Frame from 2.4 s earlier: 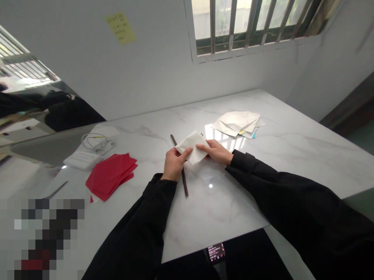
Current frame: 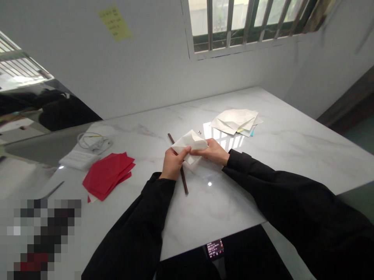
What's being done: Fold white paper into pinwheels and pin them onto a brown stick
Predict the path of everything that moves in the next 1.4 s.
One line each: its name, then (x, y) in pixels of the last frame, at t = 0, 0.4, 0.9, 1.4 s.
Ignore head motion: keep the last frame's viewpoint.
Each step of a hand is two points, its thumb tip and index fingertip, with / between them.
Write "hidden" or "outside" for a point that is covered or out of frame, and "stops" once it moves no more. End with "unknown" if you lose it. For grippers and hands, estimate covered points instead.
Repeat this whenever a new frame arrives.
right hand: (190, 153)/(196, 153) (195, 140)/(195, 150) (192, 142)/(199, 153) (192, 146)/(200, 154)

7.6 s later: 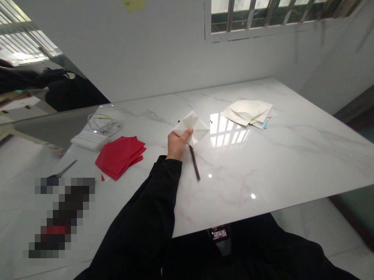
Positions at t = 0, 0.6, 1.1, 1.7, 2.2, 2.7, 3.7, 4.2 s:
white paper pinwheel: (192, 128) (193, 127) (193, 127) (190, 128) (193, 128) (198, 130) (200, 133) (201, 134)
left hand: (194, 128)/(190, 127) (194, 128)/(190, 127) (194, 128)/(190, 127) (189, 127)/(186, 127) (194, 129)/(191, 128) (200, 131)/(196, 130) (199, 129)/(195, 122) (200, 133)/(199, 132)

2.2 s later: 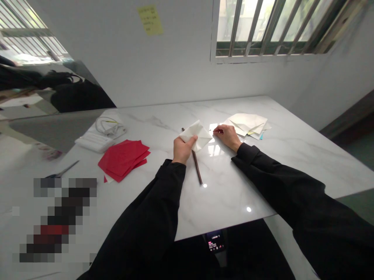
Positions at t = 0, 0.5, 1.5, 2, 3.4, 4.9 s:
white paper pinwheel: (197, 135) (202, 138) (203, 140) (204, 141) (202, 142) (205, 140)
left hand: (197, 136)/(195, 136) (203, 139)/(199, 137) (203, 136)/(198, 130) (204, 140)/(202, 140) (206, 140)/(200, 137) (209, 142)/(200, 138)
right hand: (215, 133)/(213, 133) (217, 132)/(216, 133) (207, 140)/(207, 141) (206, 140)/(206, 141) (204, 142)/(205, 144) (206, 141)/(208, 140)

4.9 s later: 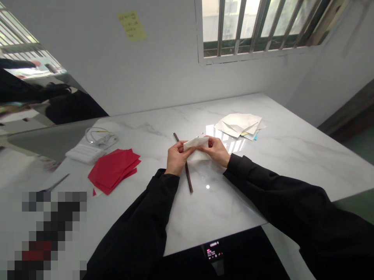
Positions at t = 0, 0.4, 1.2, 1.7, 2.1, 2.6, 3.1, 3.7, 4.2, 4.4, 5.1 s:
brown stick: (186, 163) (186, 163) (186, 163) (186, 163) (186, 163) (186, 163) (186, 163) (186, 163) (186, 163) (186, 163) (179, 165)
left hand: (199, 148)/(192, 144) (199, 148)/(192, 144) (194, 145)/(189, 140) (194, 145)/(190, 140) (197, 148)/(193, 140) (199, 150)/(196, 144) (198, 148)/(196, 144) (198, 148)/(196, 144) (198, 146)/(196, 142) (197, 145)/(195, 143) (181, 150)/(184, 142)

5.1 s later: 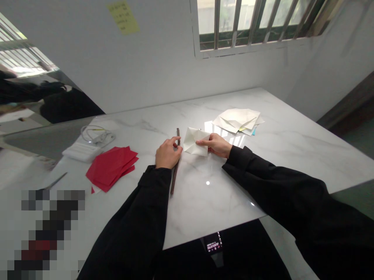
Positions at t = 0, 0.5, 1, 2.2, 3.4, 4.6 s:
white paper pinwheel: (196, 142) (196, 143) (196, 142) (205, 132) (211, 138) (201, 131)
brown stick: (176, 162) (188, 161) (173, 156) (182, 183) (177, 178) (181, 186)
left hand: (178, 147)/(181, 139) (179, 146)/(172, 139) (177, 150)/(178, 137) (199, 146)/(194, 127) (198, 151)/(201, 134) (198, 154)/(197, 138)
right hand: (195, 143)/(196, 143) (196, 144)/(197, 143) (195, 144)/(197, 143) (206, 134)/(203, 137) (210, 136)/(210, 135) (201, 131)/(199, 128)

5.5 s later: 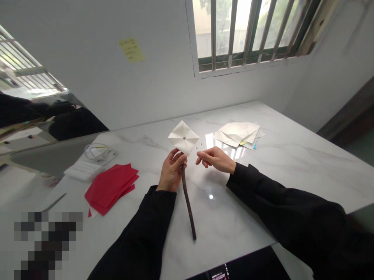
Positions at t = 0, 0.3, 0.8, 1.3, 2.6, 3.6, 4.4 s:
white paper pinwheel: (184, 138) (189, 140) (193, 143) (193, 142) (188, 139) (178, 146) (183, 153)
brown stick: (185, 189) (185, 194) (182, 195) (181, 195) (181, 192) (197, 187) (207, 199)
small metal thumbtack: (185, 138) (189, 140) (193, 143) (193, 142) (188, 139) hidden hidden
left hand: (188, 156)/(182, 150) (191, 159)/(185, 150) (191, 161)/(187, 151) (192, 161)/(187, 151) (188, 158)/(182, 147) (174, 151)/(174, 146) (184, 153)/(183, 153)
right hand: (197, 153)/(196, 164) (205, 141)/(204, 133) (209, 139)/(208, 155) (203, 144)/(201, 150) (207, 140)/(207, 159) (193, 191)/(198, 194) (192, 162)/(190, 169)

